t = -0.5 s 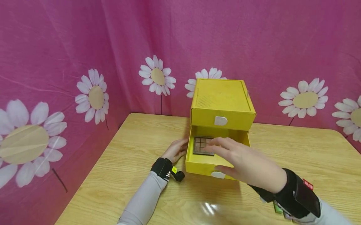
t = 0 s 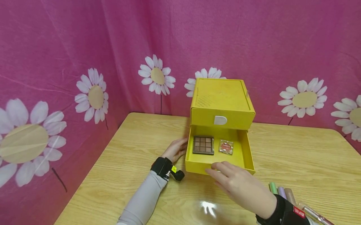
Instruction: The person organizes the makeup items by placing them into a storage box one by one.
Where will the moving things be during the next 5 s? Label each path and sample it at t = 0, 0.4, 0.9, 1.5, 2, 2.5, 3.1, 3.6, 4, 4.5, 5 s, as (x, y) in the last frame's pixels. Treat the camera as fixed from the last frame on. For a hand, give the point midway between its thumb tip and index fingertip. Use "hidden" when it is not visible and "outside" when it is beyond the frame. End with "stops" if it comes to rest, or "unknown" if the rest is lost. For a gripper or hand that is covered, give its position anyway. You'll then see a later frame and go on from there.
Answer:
yellow drawer with white handle: (219, 156) (220, 156) (220, 156) (220, 154) (220, 145) (219, 137) (218, 132) stops
right hand: (209, 173) (215, 174) (214, 172) (215, 169) (215, 155) (217, 142) (217, 135) (216, 135) (211, 139) (212, 149) (213, 148)

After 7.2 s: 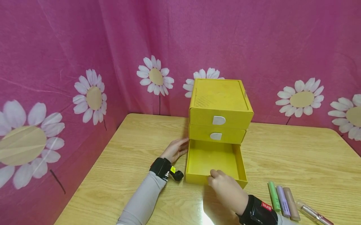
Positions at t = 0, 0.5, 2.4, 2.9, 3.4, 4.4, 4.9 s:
green makeup tube: (274, 196) (274, 196) (274, 196) (270, 196) (270, 194) (251, 162) (219, 159)
right hand: (215, 179) (216, 189) (268, 185) (265, 186) (264, 185) (246, 155) (215, 152)

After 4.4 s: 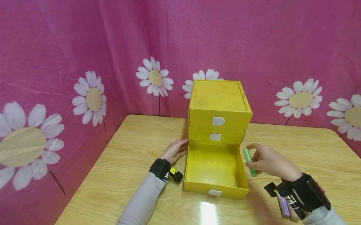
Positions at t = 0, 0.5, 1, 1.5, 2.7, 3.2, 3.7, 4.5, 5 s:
green makeup tube: (250, 162) (218, 159) (200, 163) (193, 162) stops
right hand: (245, 155) (214, 153) (197, 156) (192, 156) (191, 156) (193, 152) (206, 152) (246, 153) (270, 171)

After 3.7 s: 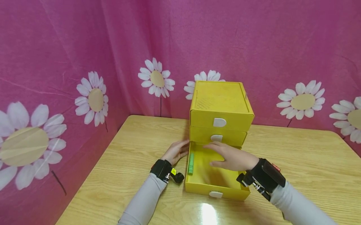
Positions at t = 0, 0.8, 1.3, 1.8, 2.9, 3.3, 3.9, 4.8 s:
purple makeup tube: (283, 200) (283, 200) (283, 200) (286, 206) (278, 202) (268, 184) (245, 160) (209, 160)
right hand: (207, 153) (248, 155) (271, 173) (276, 185) (268, 189) (260, 172) (238, 151) (207, 154)

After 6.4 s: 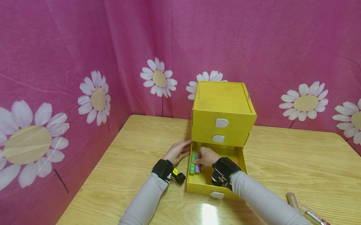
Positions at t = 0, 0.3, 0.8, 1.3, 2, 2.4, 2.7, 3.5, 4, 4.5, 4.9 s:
brown makeup tube: (293, 201) (293, 201) (293, 201) (293, 201) (293, 201) (293, 201) (293, 201) (296, 208) (294, 207) (292, 206) (289, 191)
right hand: (197, 158) (197, 158) (197, 153) (207, 157) (250, 159) (278, 173) (287, 183) (286, 200) (285, 202) (284, 198) (278, 180)

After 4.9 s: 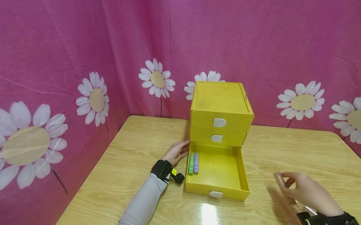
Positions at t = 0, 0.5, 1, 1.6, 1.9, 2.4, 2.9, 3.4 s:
brown makeup tube: (284, 189) (262, 160) (227, 157) (209, 159) (204, 161) (201, 162) stops
right hand: (276, 178) (255, 154) (223, 152) (207, 154) (205, 158) (203, 158) (202, 158) (201, 153)

